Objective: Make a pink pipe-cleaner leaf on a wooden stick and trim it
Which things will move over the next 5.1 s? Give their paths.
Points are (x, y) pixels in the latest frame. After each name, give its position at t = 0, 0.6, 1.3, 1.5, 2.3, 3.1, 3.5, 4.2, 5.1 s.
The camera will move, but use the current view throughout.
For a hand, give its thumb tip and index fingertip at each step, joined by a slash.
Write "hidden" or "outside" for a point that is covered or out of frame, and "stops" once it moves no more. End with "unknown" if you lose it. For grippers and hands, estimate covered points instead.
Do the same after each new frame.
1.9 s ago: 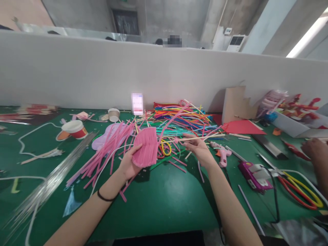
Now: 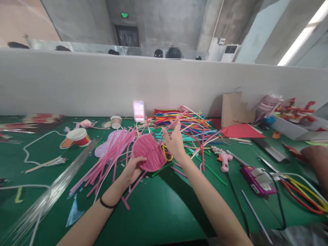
pink pipe-cleaner leaf on wooden stick: (149, 152) (148, 152) (151, 155) (153, 156) (151, 154) (150, 154) (151, 158) (151, 173) (148, 161)
left hand: (148, 160)/(145, 153) (149, 159)/(144, 153) (151, 162)/(147, 156) (152, 162)/(149, 156) (148, 161)/(148, 155) (147, 160)/(148, 154) (148, 159)/(149, 153) (151, 163)/(155, 162) (146, 155)/(150, 154)
right hand: (164, 128)/(175, 116) (171, 128)/(168, 127) (165, 128)/(166, 143) (159, 133)/(166, 147) (220, 168)/(222, 167) (220, 170)/(222, 172) (218, 157)/(219, 153) (188, 153)/(187, 152) (180, 149)/(172, 153)

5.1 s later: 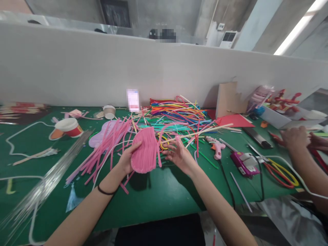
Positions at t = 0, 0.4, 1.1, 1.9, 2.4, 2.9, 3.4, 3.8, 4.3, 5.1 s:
pink pipe-cleaner leaf on wooden stick: (145, 150) (157, 153) (158, 164) (161, 173) (166, 164) (166, 165) (166, 163) (162, 157) stops
left hand: (143, 144)/(146, 143) (153, 152)/(155, 146) (155, 163)/(159, 151) (154, 157)/(157, 154) (157, 155)/(159, 153) (159, 157)/(158, 157) (159, 158)/(158, 157) (156, 153)/(155, 153) stops
right hand: (177, 137)/(168, 142) (169, 145)/(169, 146) (166, 152)/(166, 155) (166, 153)/(165, 157) (167, 149)/(165, 152) (165, 155)/(164, 154) (164, 158)/(162, 157) (180, 140)/(168, 144) (174, 144)/(171, 145) (178, 141)/(172, 144)

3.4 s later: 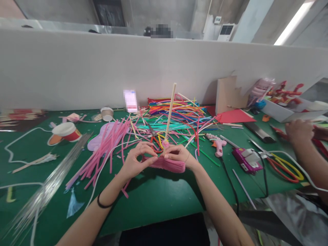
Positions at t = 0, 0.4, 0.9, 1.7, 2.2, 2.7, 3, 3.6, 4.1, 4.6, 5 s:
pink pipe-cleaner leaf on wooden stick: (166, 163) (161, 158) (160, 159) (161, 159) (160, 160) (160, 163) (161, 161) (160, 162) (163, 157) stops
left hand: (158, 159)/(157, 158) (155, 154)/(154, 154) (153, 151)/(152, 153) (154, 151)/(153, 153) (154, 152)/(153, 153) (155, 152)/(155, 151) (154, 151)/(154, 153) (152, 153)/(152, 155) (151, 150)/(151, 152) (149, 149)/(149, 149) (148, 148)/(147, 149)
right hand: (163, 159)/(161, 157) (179, 139)/(167, 144) (173, 143)/(171, 145) (177, 141)/(172, 144) (174, 143)/(173, 145) (166, 147)/(164, 148) (167, 146)/(164, 147) (177, 143)/(175, 147) (181, 141)/(179, 144) (183, 140)/(180, 142) (183, 139)/(178, 143)

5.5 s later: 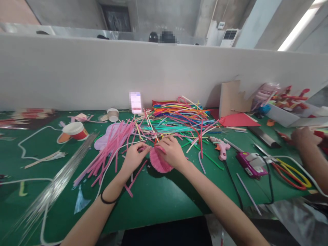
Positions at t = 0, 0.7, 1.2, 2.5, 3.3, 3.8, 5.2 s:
pink pipe-cleaner leaf on wooden stick: (161, 158) (161, 159) (159, 156) (152, 140) (151, 143) (149, 145) (152, 157)
left hand: (151, 147)/(150, 150) (149, 148)/(150, 151) (146, 145)/(145, 148) (149, 142)/(147, 137) (152, 145)/(151, 139) (150, 146)/(150, 140) (163, 183)/(166, 159)
right hand: (158, 149)/(155, 148) (152, 149)/(154, 149) (173, 128)/(173, 129) (165, 138)/(166, 138) (161, 142)/(164, 143) (170, 148)/(164, 144) (171, 156)/(171, 158)

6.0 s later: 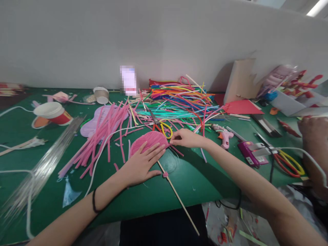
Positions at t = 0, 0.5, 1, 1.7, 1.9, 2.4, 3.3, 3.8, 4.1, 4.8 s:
pink pipe-cleaner leaf on wooden stick: (150, 145) (148, 146) (148, 147) (148, 149) (149, 152) (165, 138) (162, 145) (159, 139) stops
right hand: (171, 143)/(172, 145) (167, 143)/(170, 147) (164, 147)/(163, 150) (171, 152)/(172, 154) (174, 138)/(172, 140) (163, 121)/(160, 122) (178, 122)/(179, 113) (173, 125)/(168, 127) (179, 125)/(177, 128) (178, 128)/(169, 127)

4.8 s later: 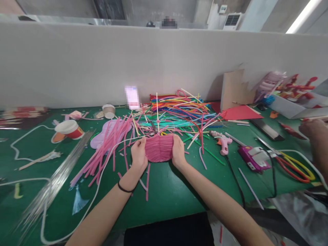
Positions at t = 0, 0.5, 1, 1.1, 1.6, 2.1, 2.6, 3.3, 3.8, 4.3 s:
pink pipe-cleaner leaf on wooden stick: (159, 148) (161, 148) (159, 149) (160, 149) (158, 148) (159, 151) (159, 153) (157, 154) (164, 146) (164, 146)
left hand: (146, 137)/(147, 141) (151, 136)/(155, 138) (151, 138)/(155, 138) (153, 139)/(155, 137) (153, 139)/(154, 137) (153, 139)/(154, 141) (153, 140)/(152, 140) (151, 143)/(151, 141) (150, 143)/(150, 145) (151, 143)/(153, 143)
right hand: (175, 136)/(168, 136) (177, 134)/(171, 135) (175, 135)/(169, 137) (177, 135)/(170, 136) (165, 141)/(162, 135) (160, 144)/(159, 140) (155, 139)/(154, 138) (154, 144)/(152, 143) (156, 148)/(153, 146) (158, 146)/(155, 144)

